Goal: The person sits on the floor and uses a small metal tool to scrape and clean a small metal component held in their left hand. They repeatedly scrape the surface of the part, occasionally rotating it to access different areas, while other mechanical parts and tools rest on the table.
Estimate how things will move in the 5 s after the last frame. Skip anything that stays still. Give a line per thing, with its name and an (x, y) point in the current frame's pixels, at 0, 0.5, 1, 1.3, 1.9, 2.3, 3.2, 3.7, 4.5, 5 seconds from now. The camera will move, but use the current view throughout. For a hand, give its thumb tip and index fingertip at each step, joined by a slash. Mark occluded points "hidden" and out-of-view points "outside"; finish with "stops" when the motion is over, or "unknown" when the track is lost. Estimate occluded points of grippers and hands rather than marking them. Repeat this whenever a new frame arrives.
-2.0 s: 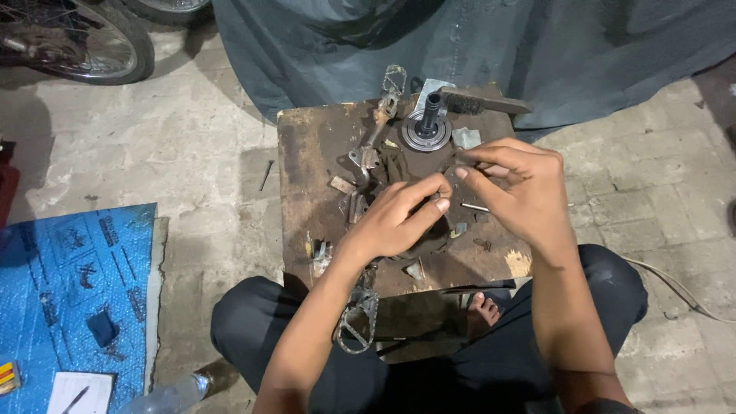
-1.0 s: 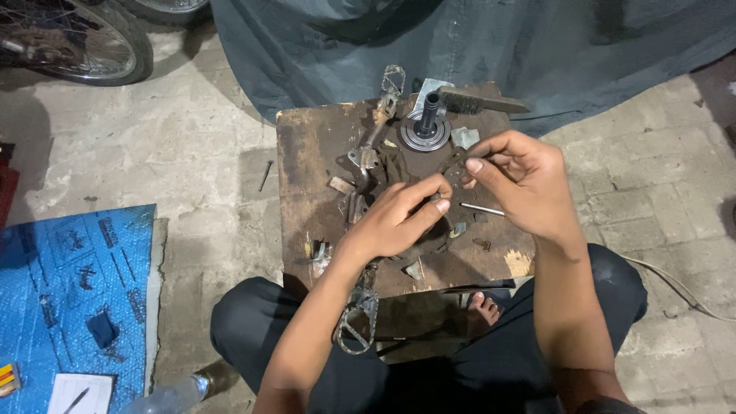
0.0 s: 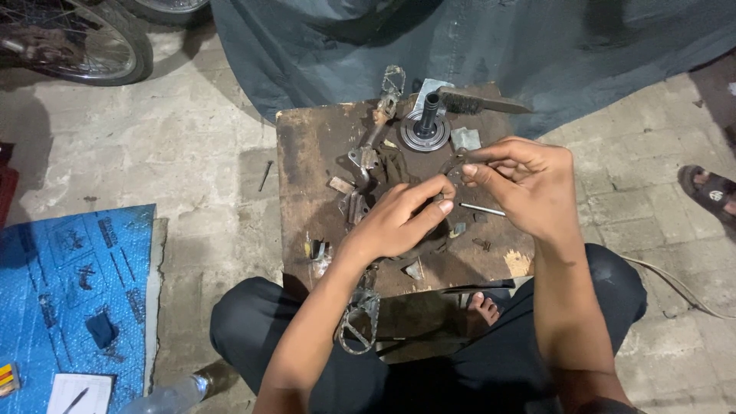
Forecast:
small dark scraping tool: (467, 162) (467, 156) (471, 153) (467, 163) (470, 163) (468, 164) (478, 166) (481, 157) (468, 158) (468, 160)
right hand: (463, 169)/(468, 155) (462, 164)/(461, 161) (469, 158)/(467, 156) (460, 170)/(461, 161) (468, 170)/(466, 161) (467, 171)/(467, 157) (474, 171)/(485, 155) (481, 162)/(477, 153) (470, 164)/(467, 159) (475, 163)/(472, 158)

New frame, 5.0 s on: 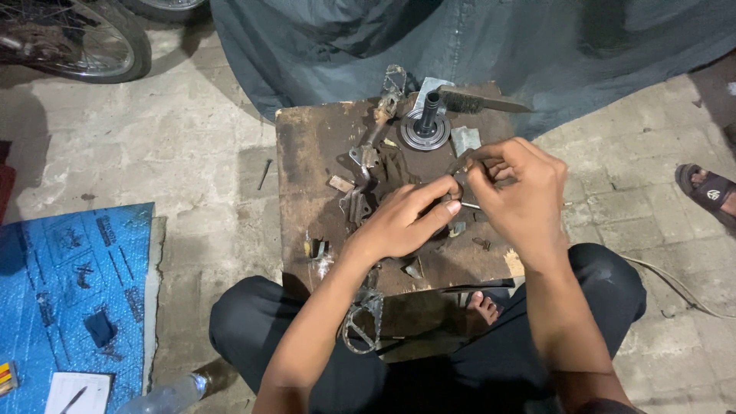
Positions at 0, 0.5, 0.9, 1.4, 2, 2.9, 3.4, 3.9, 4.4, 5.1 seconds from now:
small dark scraping tool: (469, 160) (465, 153) (463, 165) (463, 156) (462, 164) (461, 163) (467, 161) (467, 160) (467, 165) (458, 198)
right hand: (477, 162)/(474, 158) (469, 160)/(466, 157) (459, 168)/(460, 162) (466, 161)/(465, 158) (465, 168)/(464, 167) (461, 169)/(461, 159) (468, 168)/(466, 156) (464, 168)/(462, 157) (469, 171)/(468, 160) (458, 207)/(453, 194)

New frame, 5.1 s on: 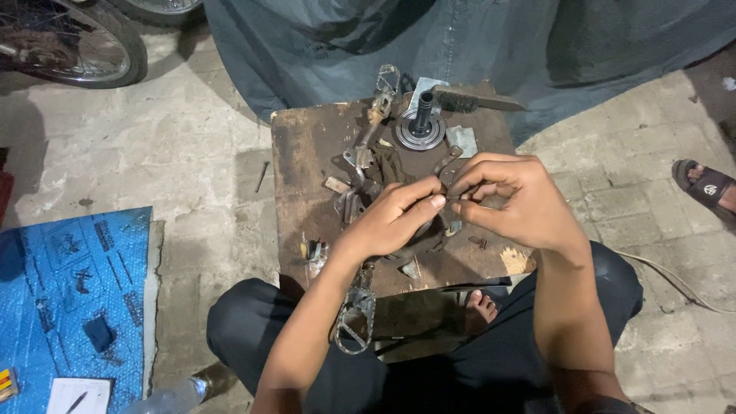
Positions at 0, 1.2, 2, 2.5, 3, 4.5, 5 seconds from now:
small dark scraping tool: (454, 199) (446, 184) (445, 194) (451, 190) (449, 191) (446, 204) (454, 192)
left hand: (437, 199)/(443, 213) (439, 202)/(435, 215) (439, 208)/(441, 212) (450, 213)/(448, 211) (443, 206)/(443, 212) (436, 203)/(438, 213) (415, 208)/(422, 195)
right hand: (454, 208)/(449, 195) (447, 192)/(445, 198) (447, 202)/(445, 213) (457, 196)/(451, 199) (456, 200)/(451, 211) (447, 213)/(443, 205) (460, 203)/(453, 196)

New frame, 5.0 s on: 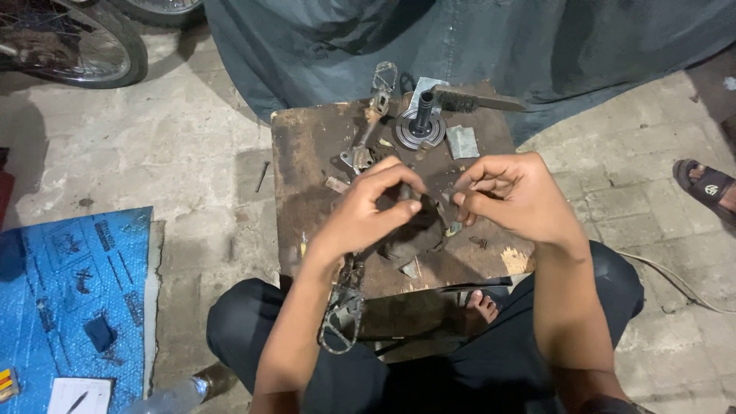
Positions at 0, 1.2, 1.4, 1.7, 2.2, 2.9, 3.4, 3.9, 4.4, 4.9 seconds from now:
small dark scraping tool: (454, 192) (428, 188) (434, 194) (434, 198) (434, 198) (434, 203) stops
left hand: (415, 209)/(422, 195) (408, 213)/(416, 195) (426, 205)/(425, 199) (422, 197)/(419, 209) (423, 194)/(418, 211) (426, 206)/(419, 213) (424, 206)/(418, 220) (423, 205)/(417, 225) (424, 209)/(420, 221) (422, 212)/(414, 219)
right hand: (461, 203)/(454, 196) (435, 193)/(432, 181) (438, 200)/(438, 187) (433, 210)/(433, 192) (432, 209)/(434, 199) (435, 213)/(430, 202) (435, 210)/(429, 205) (435, 209)/(434, 201) (439, 217)/(436, 208) (436, 219)/(429, 211)

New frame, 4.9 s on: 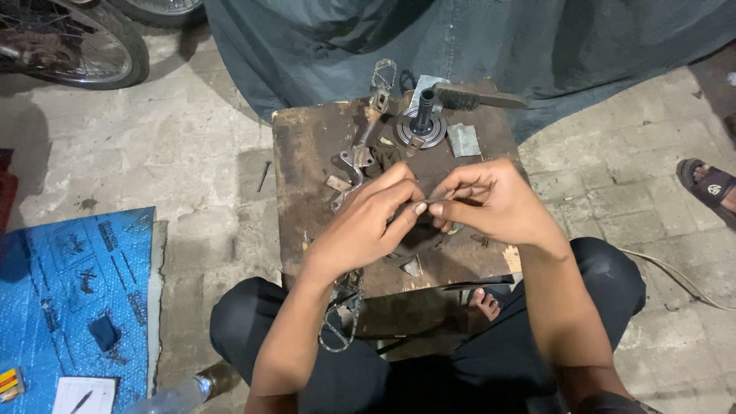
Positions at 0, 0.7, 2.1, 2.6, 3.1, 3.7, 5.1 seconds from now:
small dark scraping tool: (431, 202) (432, 201) (462, 160) (465, 157) (468, 151) (459, 156) (460, 154)
left hand: (419, 208)/(412, 215) (419, 205)/(417, 214) (459, 225)/(460, 215) (463, 227)/(458, 218) (466, 230)/(466, 222) (462, 227)/(460, 221) (450, 215)/(450, 203)
right hand: (433, 215)/(426, 207) (432, 212)/(428, 200) (466, 167)/(465, 155) (472, 162)/(467, 157) (469, 155)/(486, 145) (463, 162)/(467, 164) (461, 159)/(460, 169)

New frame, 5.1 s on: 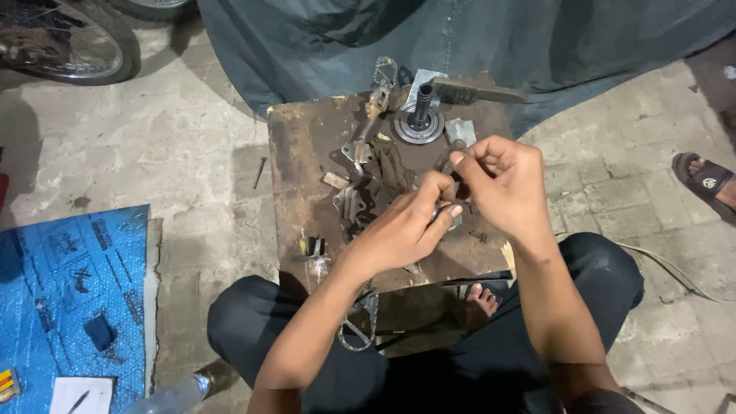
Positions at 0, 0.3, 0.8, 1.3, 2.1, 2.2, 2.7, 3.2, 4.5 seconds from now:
rusty motorcycle footpeg bar with kickstand: (358, 198) (358, 197) (357, 196) (358, 197) (357, 196) (357, 197) (356, 194) (370, 191) (373, 185)
left hand: (450, 214)/(449, 202) (450, 211)/(449, 200) (447, 213)/(449, 202) (448, 210)/(451, 202) (444, 207)/(445, 203) (444, 209)/(446, 203) (446, 207)/(448, 200) (438, 135)/(454, 118) (424, 138)/(430, 126)
right hand: (461, 157)/(460, 167) (456, 159)/(466, 152) (454, 155)/(448, 155) (454, 150)/(457, 156) (446, 144)/(450, 148) (448, 142)/(452, 147) (446, 143)/(452, 146) (441, 139)/(441, 145) (430, 147)/(441, 121)

